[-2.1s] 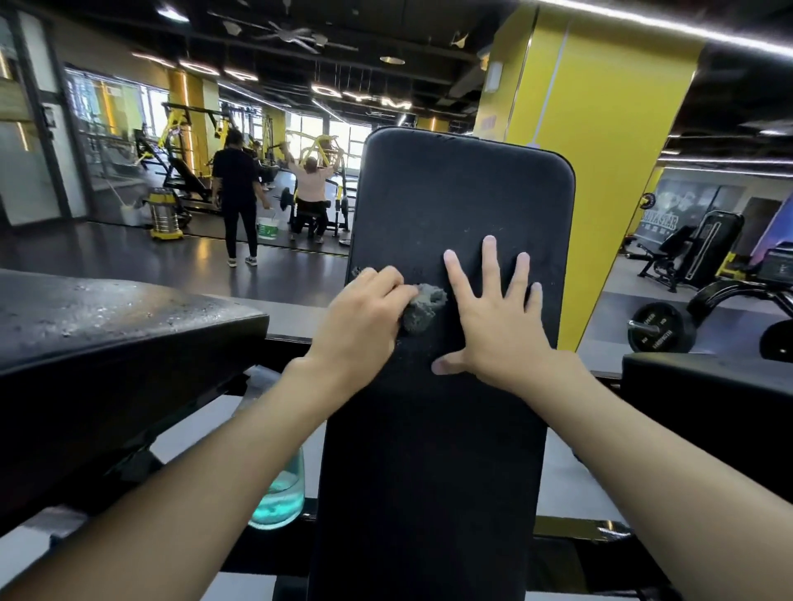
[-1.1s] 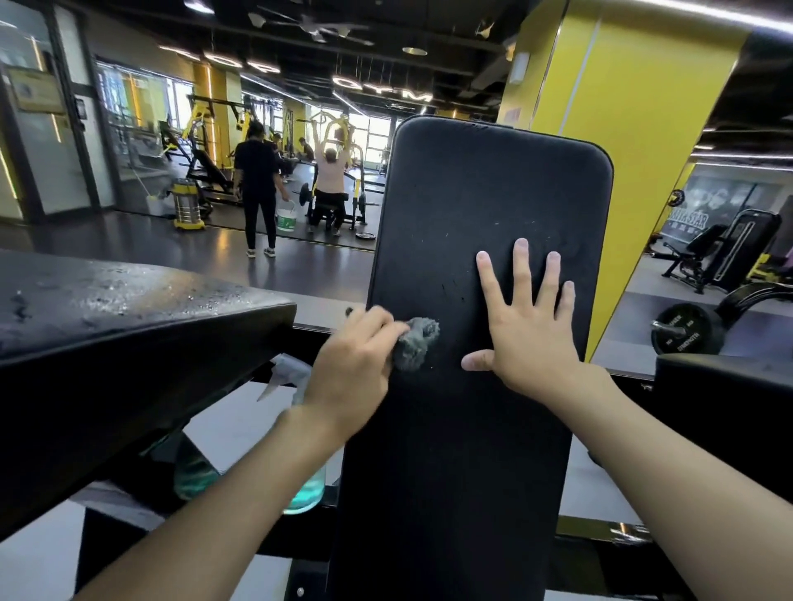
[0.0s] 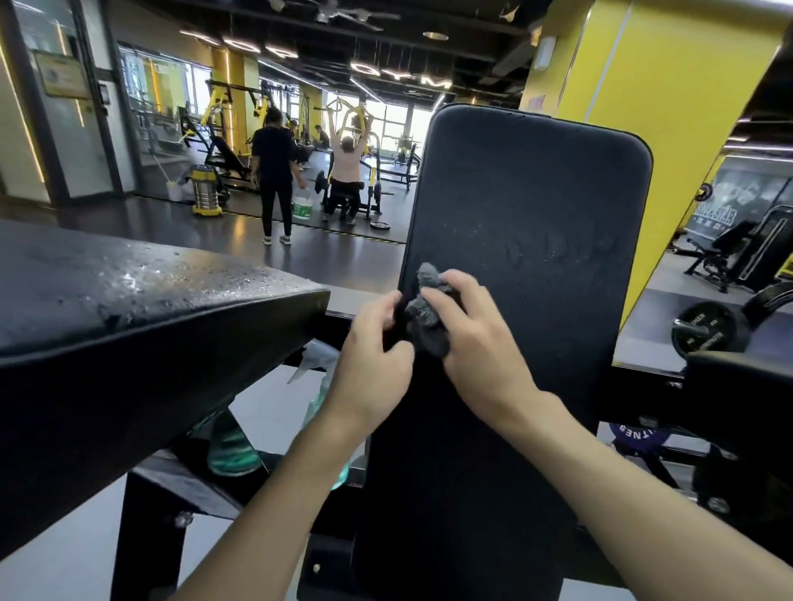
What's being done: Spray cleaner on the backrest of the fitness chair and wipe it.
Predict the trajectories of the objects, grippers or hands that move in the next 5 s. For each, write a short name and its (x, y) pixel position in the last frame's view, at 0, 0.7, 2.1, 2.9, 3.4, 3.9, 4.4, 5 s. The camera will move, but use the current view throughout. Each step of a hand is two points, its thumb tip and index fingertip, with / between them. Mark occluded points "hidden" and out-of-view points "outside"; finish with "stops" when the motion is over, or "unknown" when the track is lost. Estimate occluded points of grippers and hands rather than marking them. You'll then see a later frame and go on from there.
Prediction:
gray steel wool scrubber: (428, 312) (417, 368) (490, 347) (505, 372) (521, 381) (560, 340) (540, 393) (578, 382)
left hand: (401, 354)/(415, 300) (399, 392)/(390, 312) (437, 405)/(380, 313) stops
right hand: (444, 333)/(429, 292) (436, 359)/(432, 370) (512, 344)/(496, 337) (526, 366)/(509, 354) (542, 370)/(519, 360) (599, 347)/(565, 318) (571, 394)/(541, 370) (623, 390)/(584, 359)

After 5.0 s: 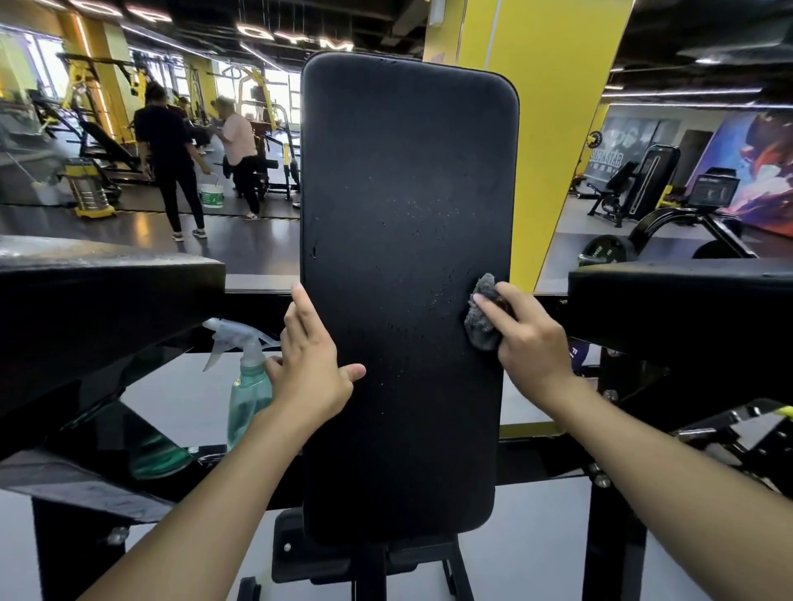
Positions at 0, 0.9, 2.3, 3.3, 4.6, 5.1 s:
gray steel wool scrubber: (483, 313) (456, 366) (390, 372) (349, 344) (332, 323) (325, 401)
left hand: (360, 361)/(287, 282) (360, 363)/(289, 285) (346, 390)/(294, 326) (332, 403)/(300, 347) (284, 415)/(290, 365) (286, 425)/(300, 370)
right hand: (519, 313)/(486, 293) (469, 365)/(450, 350) (408, 379)/(384, 356) (365, 355)/(344, 335) (355, 334)/(327, 315) (346, 407)/(319, 391)

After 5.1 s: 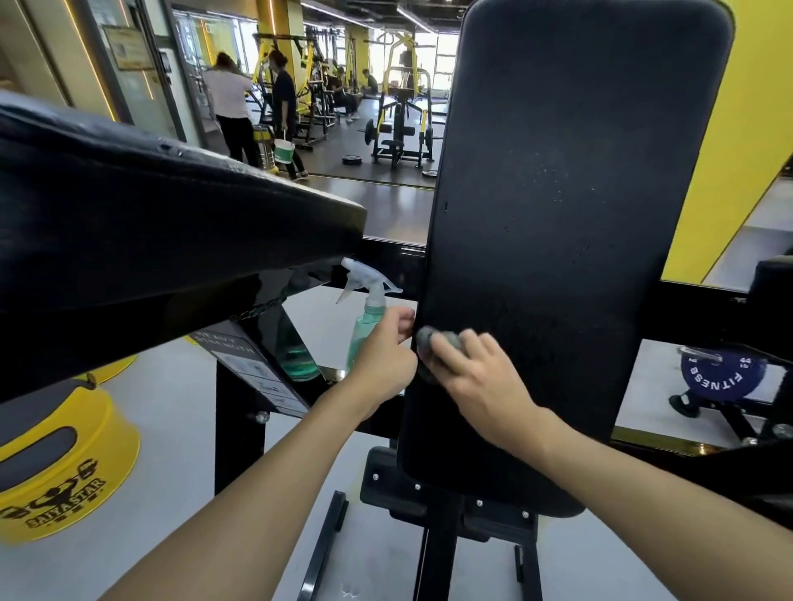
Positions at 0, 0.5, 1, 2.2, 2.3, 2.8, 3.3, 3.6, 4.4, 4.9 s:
gray steel wool scrubber: (432, 349) (439, 340) (476, 322) (503, 375) (520, 343) (557, 331) (529, 390) (556, 362) (570, 395) (578, 405)
left hand: (396, 362)/(414, 317) (403, 364)/(417, 316) (414, 344)/(415, 315) (426, 337)/(414, 317) (425, 336)/(413, 317) (426, 337)/(413, 317) (426, 336)/(413, 318) (427, 337)/(414, 318) (432, 370)/(408, 323) (433, 370)/(407, 324)
right hand: (451, 359)/(429, 339) (458, 345)/(434, 325) (491, 335)/(470, 311) (517, 382)/(491, 359) (539, 348)/(512, 329) (578, 348)/(556, 317) (548, 397)/(515, 373) (580, 374)/(552, 344) (594, 403)/(559, 373) (601, 410)/(569, 386)

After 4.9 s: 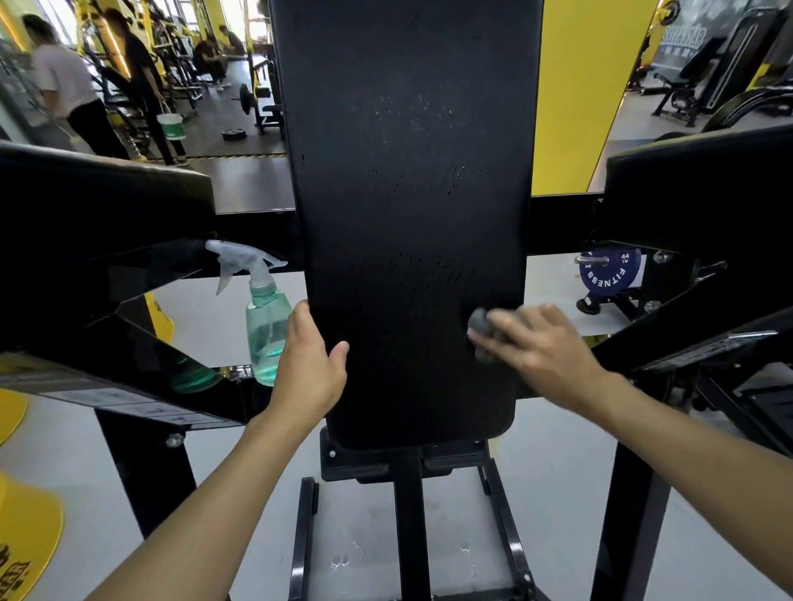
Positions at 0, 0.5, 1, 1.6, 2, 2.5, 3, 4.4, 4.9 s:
gray steel wool scrubber: (486, 333) (483, 295) (433, 375) (431, 297) (412, 322) (387, 379) (379, 342) (336, 352) (337, 394)
left hand: (341, 339)/(303, 298) (341, 341)/(304, 301) (340, 341)/(305, 301) (339, 340)/(308, 302) (333, 346)/(311, 304) (333, 350)/(315, 311) (325, 360)/(319, 326) (307, 419)/(316, 353) (306, 424)/(313, 356)
right hand: (506, 333)/(475, 319) (499, 307)/(478, 282) (449, 369)/(425, 358) (452, 294)/(437, 282) (431, 323)/(413, 312) (399, 374)/(382, 368) (396, 334)/(373, 328) (356, 353)/(335, 337) (357, 391)/(337, 378)

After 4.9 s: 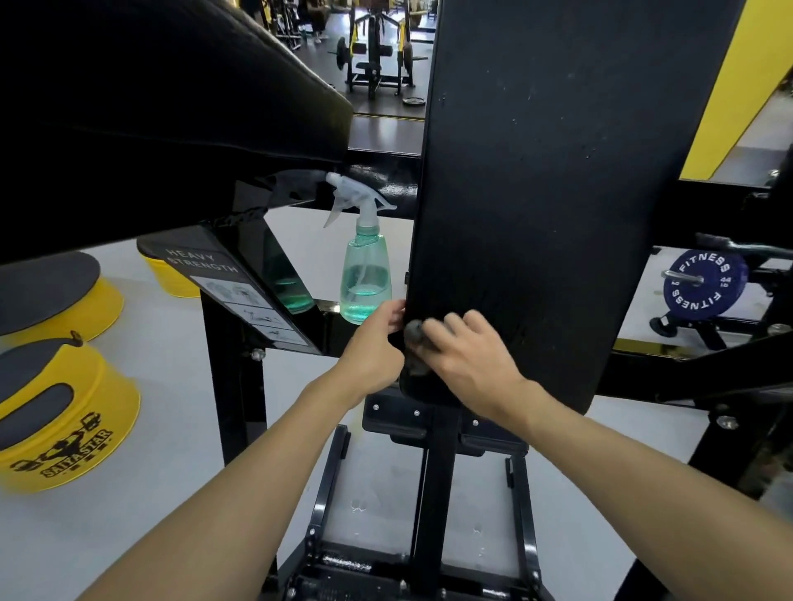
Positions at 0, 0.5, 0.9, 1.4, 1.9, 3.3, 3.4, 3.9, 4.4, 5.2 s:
gray steel wool scrubber: (419, 342) (444, 309) (454, 311) (456, 367) (489, 334) (547, 375) (563, 355) (559, 397) (535, 419) (489, 405)
left hand: (386, 362)/(401, 303) (386, 365)/(401, 304) (394, 363)/(403, 304) (404, 361)/(404, 303) (413, 358)/(409, 306) (417, 362)/(411, 309) (415, 366)/(410, 310) (411, 390)/(408, 337) (410, 392)/(407, 339) (407, 396)/(407, 339)
right hand: (439, 344)/(420, 328) (470, 311)/(447, 292) (477, 319)/(456, 297) (476, 372)/(451, 357) (511, 338)/(486, 323) (578, 374)/(542, 358) (595, 360)/(564, 335) (588, 405)/(558, 378) (559, 422)/(526, 402) (512, 400)/(485, 385)

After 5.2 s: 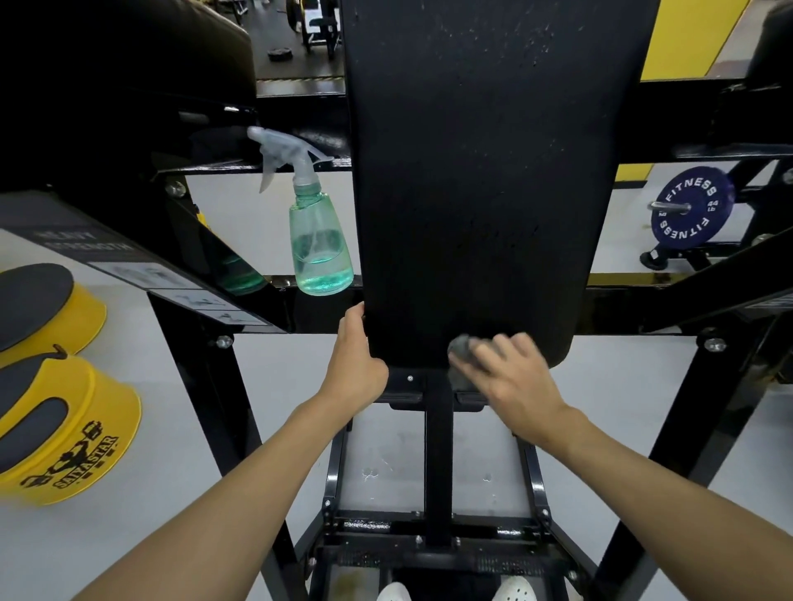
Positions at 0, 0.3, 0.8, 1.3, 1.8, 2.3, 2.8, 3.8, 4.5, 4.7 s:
gray steel wool scrubber: (465, 362) (445, 366) (427, 328) (378, 316) outside outside outside outside outside outside
left hand: (379, 364)/(372, 304) (375, 368)/(369, 305) (373, 369)/(368, 304) (371, 341)/(381, 312) outside outside outside outside outside outside
right hand: (487, 353)/(459, 341) (468, 366)/(438, 350) (449, 334)/(424, 316) (400, 338)/(378, 330) outside outside outside outside outside outside

